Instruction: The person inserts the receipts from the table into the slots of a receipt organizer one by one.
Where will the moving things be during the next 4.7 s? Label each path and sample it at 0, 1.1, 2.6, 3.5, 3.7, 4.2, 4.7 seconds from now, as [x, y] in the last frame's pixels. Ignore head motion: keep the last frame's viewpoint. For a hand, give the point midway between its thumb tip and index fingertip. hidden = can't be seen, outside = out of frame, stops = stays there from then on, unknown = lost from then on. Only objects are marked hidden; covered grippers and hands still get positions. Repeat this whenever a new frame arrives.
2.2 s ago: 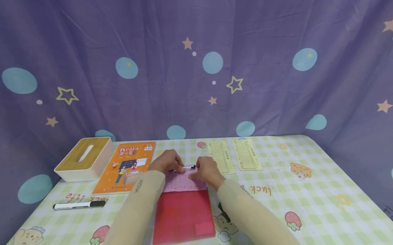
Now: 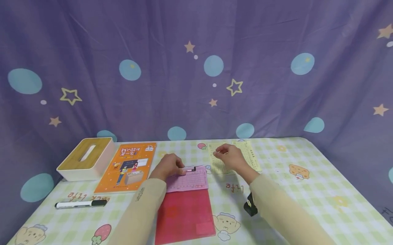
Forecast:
yellow receipt: [218, 161] [221, 157] [205, 173] [185, 186] [185, 188] [183, 187] [183, 184]
right hand: [211, 153] [221, 170] [217, 166] [196, 178] [193, 178] stops

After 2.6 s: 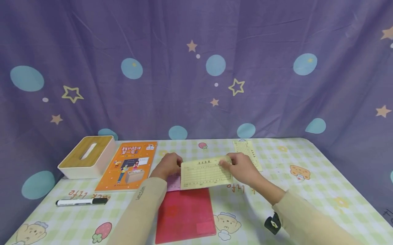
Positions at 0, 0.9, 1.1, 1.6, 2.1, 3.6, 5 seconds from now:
yellow receipt: [206, 173] [186, 186] [186, 187] [184, 186] [183, 183] [184, 182] [183, 180]
right hand: [218, 166] [197, 177] [194, 178] [192, 179] [192, 177] [193, 175] [196, 175]

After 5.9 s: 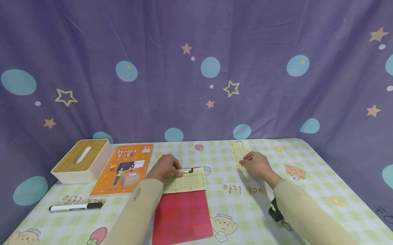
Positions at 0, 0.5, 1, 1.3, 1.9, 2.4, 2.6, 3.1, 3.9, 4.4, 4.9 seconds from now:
yellow receipt: [241, 154] [241, 154] [243, 156] [243, 155] [244, 156] [245, 148] [242, 148] [223, 168] [200, 187] [187, 188] [183, 186]
right hand: [238, 162] [248, 164] [244, 167] [246, 165] [249, 167] [252, 153] [248, 150] [231, 163] [209, 178] [198, 180] [192, 179]

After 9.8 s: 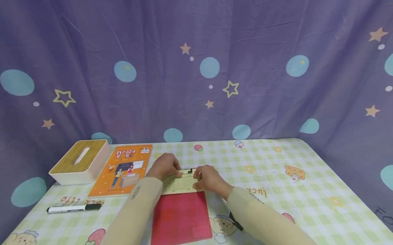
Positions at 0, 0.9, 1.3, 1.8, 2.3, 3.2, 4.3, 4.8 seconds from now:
red clipboard: [181, 206] [181, 206] [181, 206] [181, 206] [180, 207] [197, 196] [207, 187] [209, 186]
yellow receipt: [181, 182] [181, 182] [181, 182] [181, 182] [180, 183] [196, 176] [205, 169] [206, 167]
left hand: [176, 174] [176, 175] [172, 176] [166, 189] [167, 202] [183, 194] [193, 185] [194, 183]
right hand: [190, 184] [190, 183] [190, 184] [190, 193] [184, 202] [204, 195] [213, 186] unknown

